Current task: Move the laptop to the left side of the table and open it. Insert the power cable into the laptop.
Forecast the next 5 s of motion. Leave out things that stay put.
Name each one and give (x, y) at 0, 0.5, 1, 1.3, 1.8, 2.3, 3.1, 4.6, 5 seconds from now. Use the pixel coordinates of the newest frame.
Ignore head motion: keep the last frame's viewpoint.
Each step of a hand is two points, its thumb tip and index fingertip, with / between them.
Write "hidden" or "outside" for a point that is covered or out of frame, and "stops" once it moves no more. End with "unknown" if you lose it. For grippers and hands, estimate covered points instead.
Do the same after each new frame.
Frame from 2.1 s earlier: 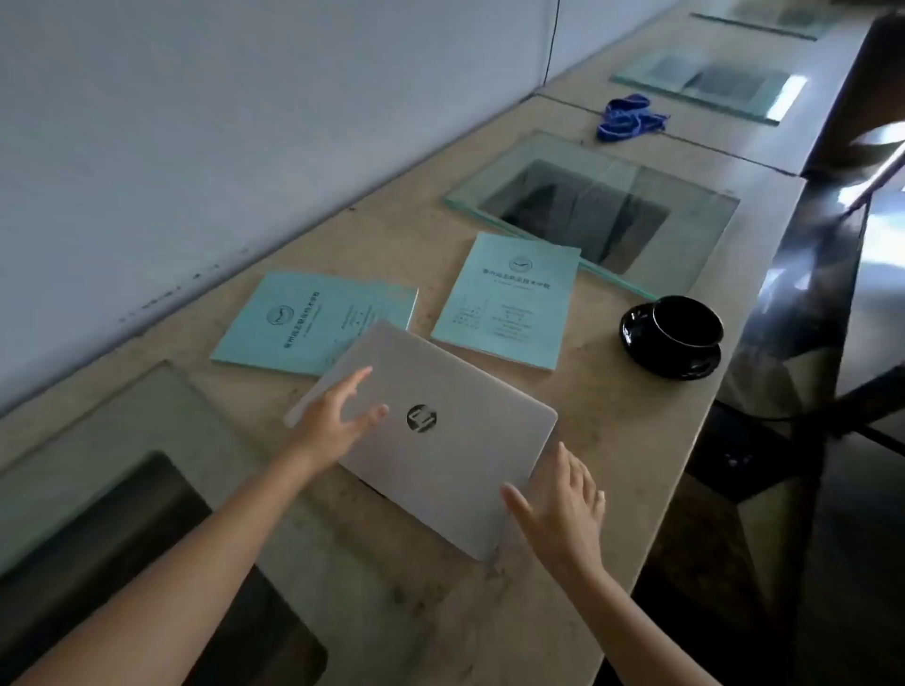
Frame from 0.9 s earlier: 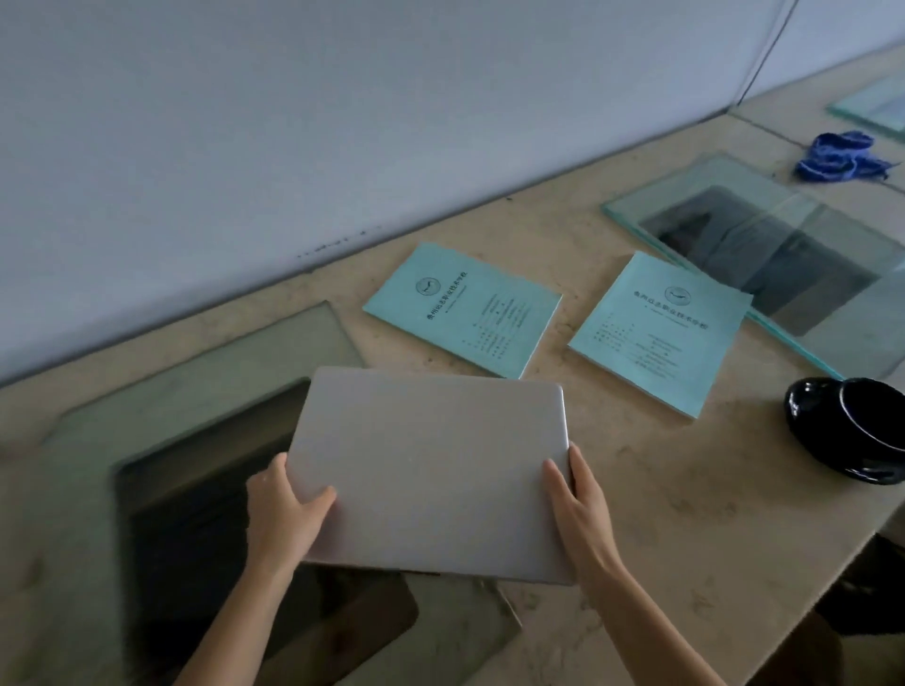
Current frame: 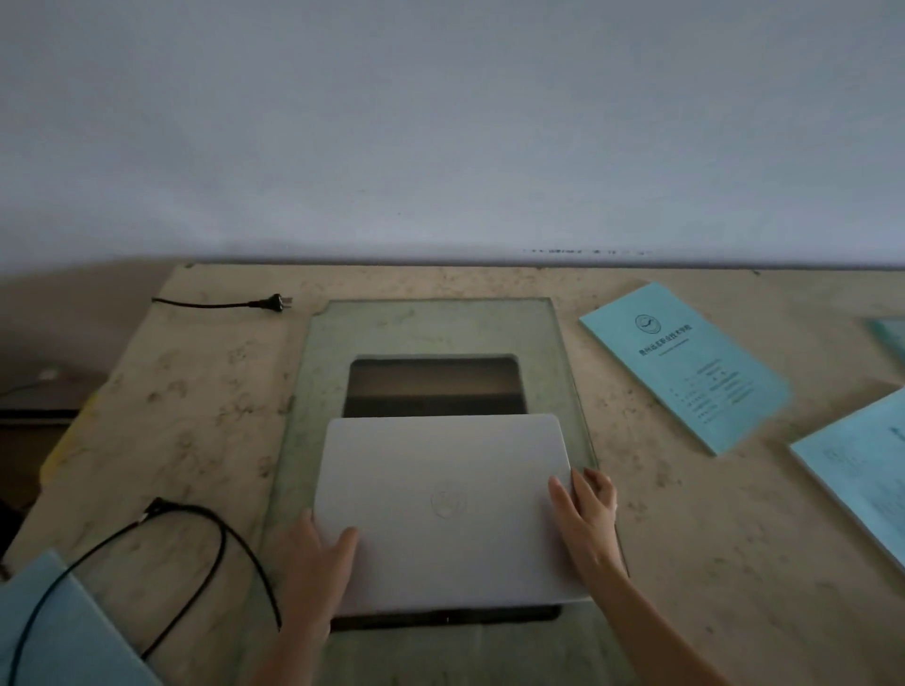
silver HP laptop: (447, 509) (448, 511) (450, 508) (453, 509) (450, 518) (447, 466) (448, 441) stops
black charger cable with barrel connector: (191, 512) (191, 512) (191, 512) (191, 512) (191, 512) (191, 512) (191, 512) (188, 506) (274, 473)
left hand: (348, 535)/(318, 519) (357, 535)/(305, 515) (384, 613)/(301, 520) (363, 614)/(300, 524) (350, 601)/(295, 513) (356, 598)/(316, 485) (356, 602)/(320, 482) (171, 577)/(95, 525) (235, 547)/(186, 481)
right hand: (553, 482)/(566, 474) (536, 493)/(571, 469) (463, 614)/(449, 525) (464, 610)/(454, 529) (465, 564)/(473, 534) (463, 330)/(465, 336) (453, 273)/(465, 275) (196, 509)/(185, 497) (266, 480)/(266, 487)

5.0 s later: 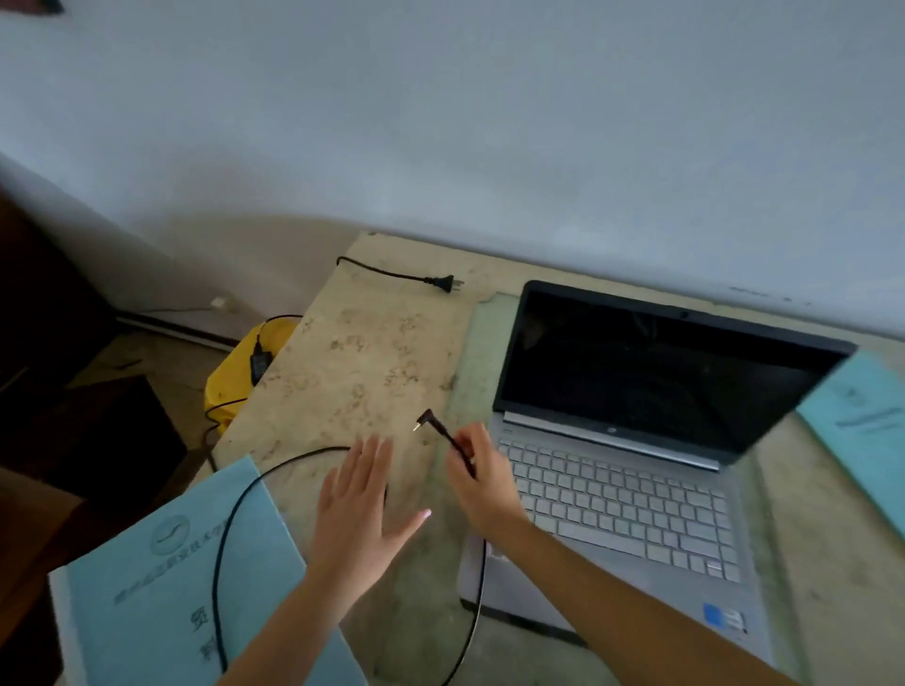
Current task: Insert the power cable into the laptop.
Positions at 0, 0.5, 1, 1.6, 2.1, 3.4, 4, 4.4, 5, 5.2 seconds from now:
black charger cable with barrel connector: (455, 446) (670, 572) (779, 552) (756, 514) (752, 512) (753, 509) (740, 520) (739, 520) (800, 621) (800, 621)
left hand: (427, 506)/(383, 430) (652, 576)/(639, 475) (755, 579)/(736, 478) (741, 571)/(714, 490) (733, 567)/(711, 492) (730, 564)/(710, 492) (728, 565)/(709, 495) (730, 566)/(712, 496) (804, 516)/(775, 407) (772, 536)/(746, 403)
right hand: (449, 451)/(450, 457) (674, 571)/(657, 535) (778, 551)/(763, 517) (756, 502)/(761, 488) (754, 502)/(758, 492) (752, 489)/(758, 493) (739, 487)/(749, 480) (737, 492)/(741, 477) (851, 517)/(866, 431) (880, 545)/(903, 405)

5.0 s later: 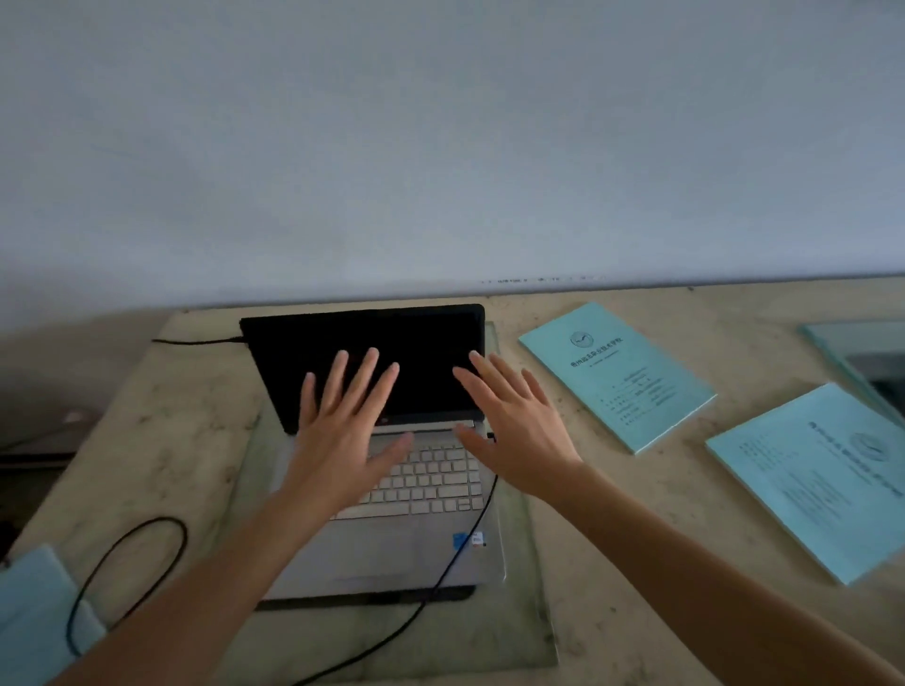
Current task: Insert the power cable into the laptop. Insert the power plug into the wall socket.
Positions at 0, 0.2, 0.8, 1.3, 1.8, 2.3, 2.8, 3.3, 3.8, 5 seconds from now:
black power plug with cord: (233, 339) (233, 339) (233, 339) (233, 339) (233, 339) (233, 339) (241, 336) (259, 344) (95, 290) outside
left hand: (413, 432)/(391, 363) (320, 448)/(284, 365) outside outside outside outside/(30, 364) (200, 343)/(216, 329) (243, 338)/(238, 332) (75, 281)/(65, 280) outside
right hand: (453, 423)/(457, 361) (370, 430)/(373, 338) outside outside outside outside/(64, 393) (159, 388)/(208, 369) (186, 385)/(228, 370) (76, 323)/(111, 299) (58, 417)/(47, 396)

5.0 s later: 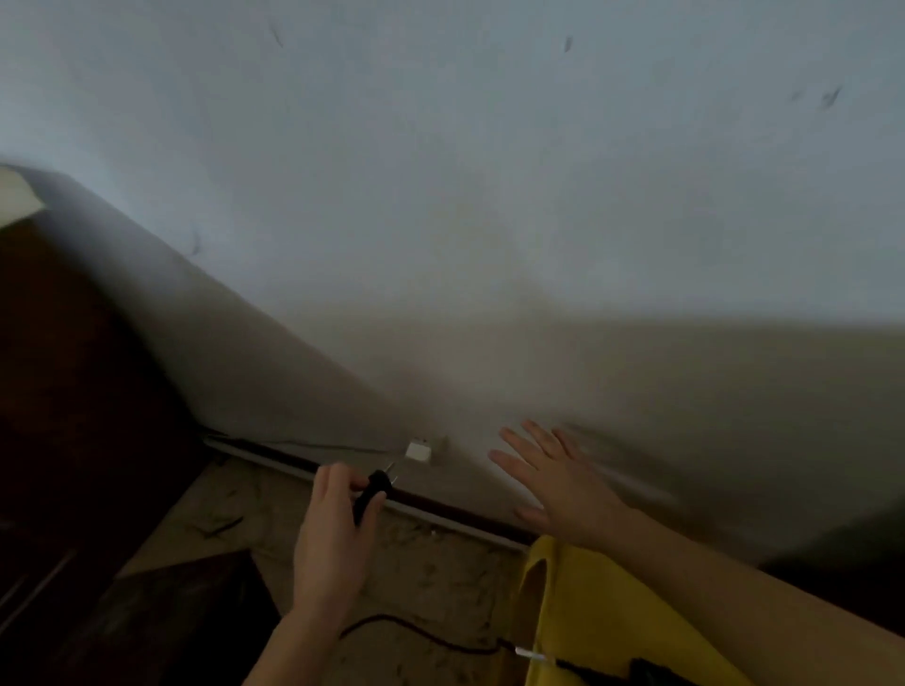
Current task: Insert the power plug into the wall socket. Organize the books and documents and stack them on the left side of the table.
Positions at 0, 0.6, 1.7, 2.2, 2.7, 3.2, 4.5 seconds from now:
black power plug with cord: (373, 488) (411, 482) (412, 461) (412, 467) hidden hidden (422, 491)
left hand: (379, 488)/(366, 488) (412, 489)/(406, 491) (415, 468)/(408, 473) (418, 478)/(404, 467) (514, 448)/(489, 375) unknown
right hand: (510, 503)/(488, 445) (513, 472)/(467, 456) (516, 461)/(470, 452) (511, 487)/(465, 457) (484, 464)/(461, 389) unknown

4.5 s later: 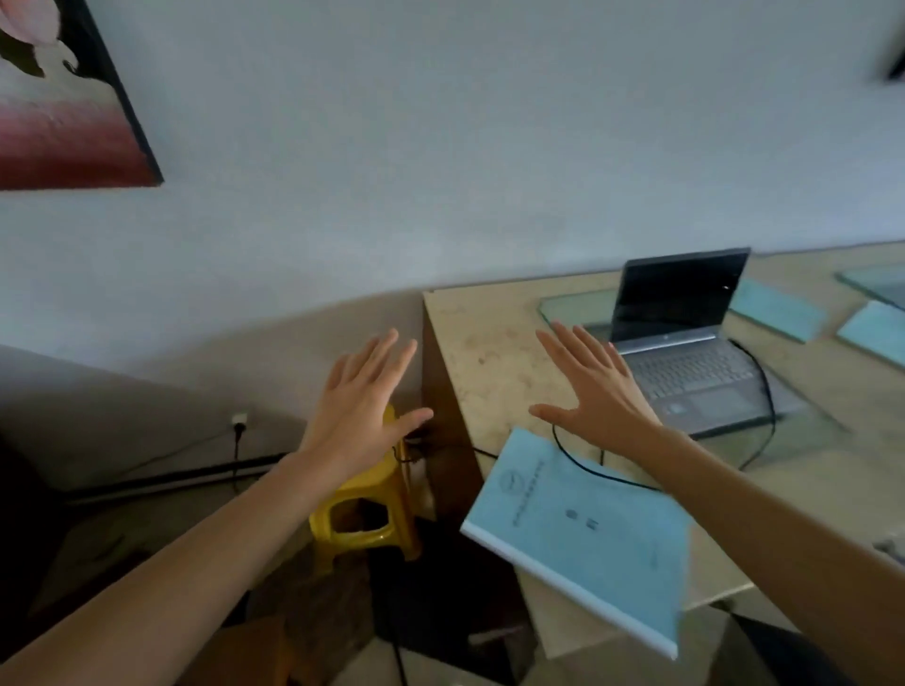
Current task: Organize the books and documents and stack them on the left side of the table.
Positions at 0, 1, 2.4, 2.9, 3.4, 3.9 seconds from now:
blue book with white spine: (587, 526) (587, 526) (602, 487) (816, 495) outside outside
left hand: (429, 406)/(409, 335) (596, 531)/(542, 488) (544, 439)/(532, 443) (752, 439)/(736, 437) (890, 432)/(868, 433) (863, 402)/(852, 401)
right hand: (530, 405)/(544, 326) (628, 531)/(606, 481) (648, 456)/(639, 453) (874, 478)/(857, 476) outside outside

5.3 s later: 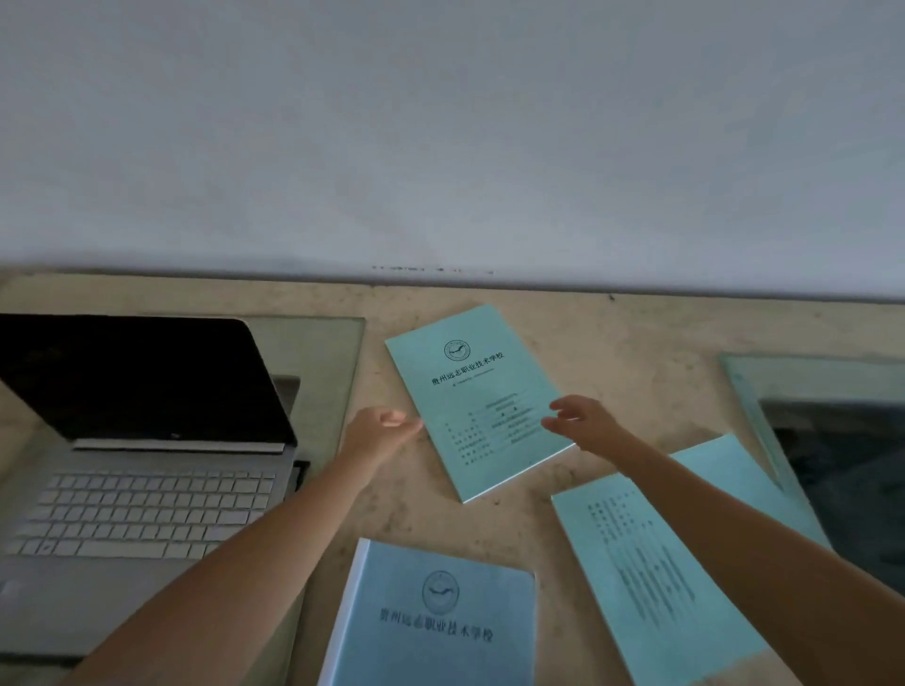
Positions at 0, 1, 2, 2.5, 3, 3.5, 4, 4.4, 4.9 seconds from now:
teal booklet: (478, 400) (464, 409) outside outside (433, 683) (418, 629) stops
teal booklet: (679, 559) (679, 559) (679, 559) (679, 559) (679, 559) (679, 559) (686, 559) (675, 563) (662, 592)
left hand: (420, 422)/(401, 416) (442, 405)/(441, 395) (359, 649)/(363, 640) outside/(340, 664) (330, 673)/(334, 637) (514, 541)/(515, 494) (640, 493)/(631, 464) (658, 508)/(635, 491) (673, 548)/(679, 549)
right hand: (542, 423)/(550, 411) (518, 407)/(532, 388) outside outside outside/(519, 685) (750, 648)/(758, 635) (813, 627)/(796, 617) (800, 637)/(780, 607) (731, 612)/(729, 623)

